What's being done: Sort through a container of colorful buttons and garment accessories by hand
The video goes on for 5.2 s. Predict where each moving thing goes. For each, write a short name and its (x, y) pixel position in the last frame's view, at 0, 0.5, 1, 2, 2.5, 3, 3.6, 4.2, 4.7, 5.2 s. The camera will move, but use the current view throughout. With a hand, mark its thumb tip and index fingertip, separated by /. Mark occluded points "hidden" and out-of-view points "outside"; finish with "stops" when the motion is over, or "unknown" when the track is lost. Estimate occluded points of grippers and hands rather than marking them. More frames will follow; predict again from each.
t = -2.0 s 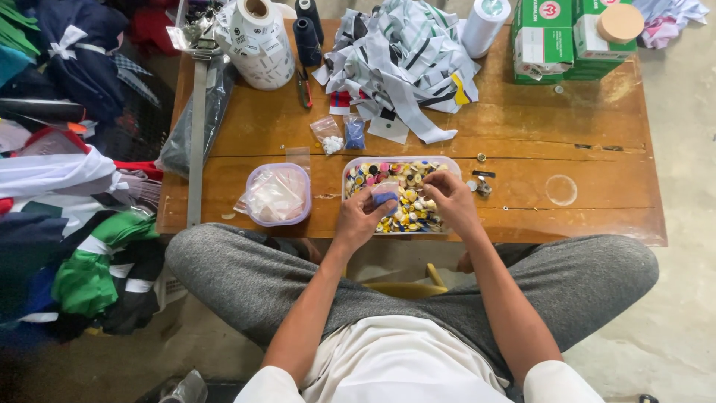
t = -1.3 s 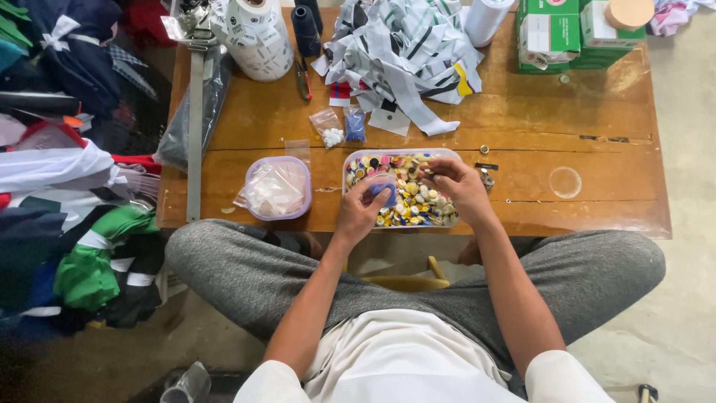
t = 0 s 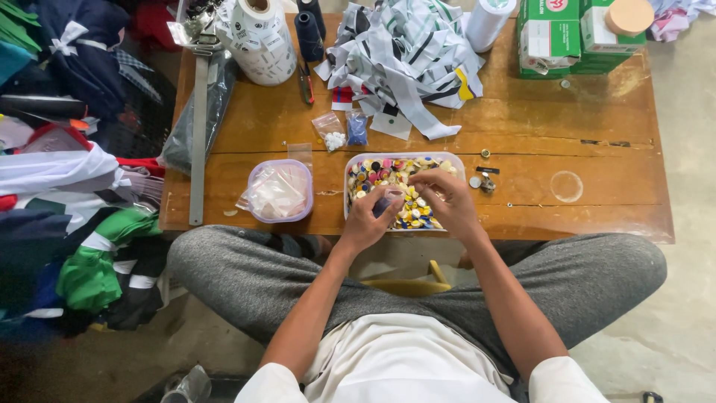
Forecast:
left hand: (406, 202)/(402, 195) (389, 199)/(380, 176) (394, 200)/(389, 189) (401, 197)/(394, 191) (396, 193)/(388, 184) (394, 190)/(393, 183) (411, 206)/(406, 193) (403, 203)/(390, 183) (404, 207)/(391, 184) (402, 205)/(393, 191)
right hand: (415, 185)/(410, 176) (407, 212)/(401, 190) (424, 185)/(417, 170) (413, 190)/(407, 182) (415, 188)/(410, 183) (418, 188)/(414, 184) (406, 194)/(408, 186) (403, 207)/(400, 185) (405, 212)/(399, 192) (413, 200)/(404, 185)

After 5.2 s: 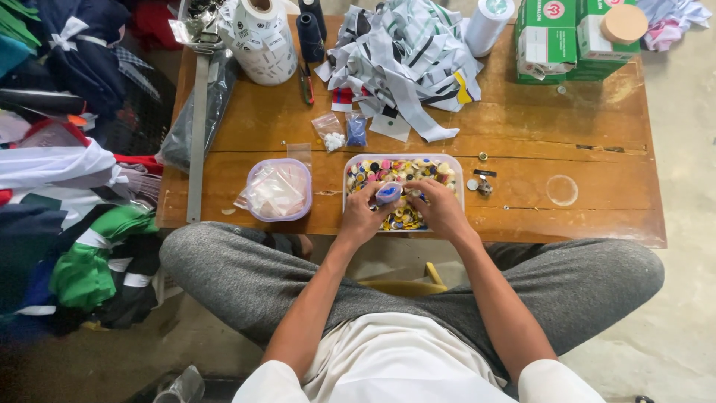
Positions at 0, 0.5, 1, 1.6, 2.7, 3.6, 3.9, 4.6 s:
right hand: (411, 200)/(403, 185) (426, 178)/(418, 169) (433, 174)/(422, 165) (414, 190)/(411, 168) (424, 184)/(419, 183) (418, 186)/(416, 175) (418, 187)/(419, 175) (410, 191)/(404, 187)

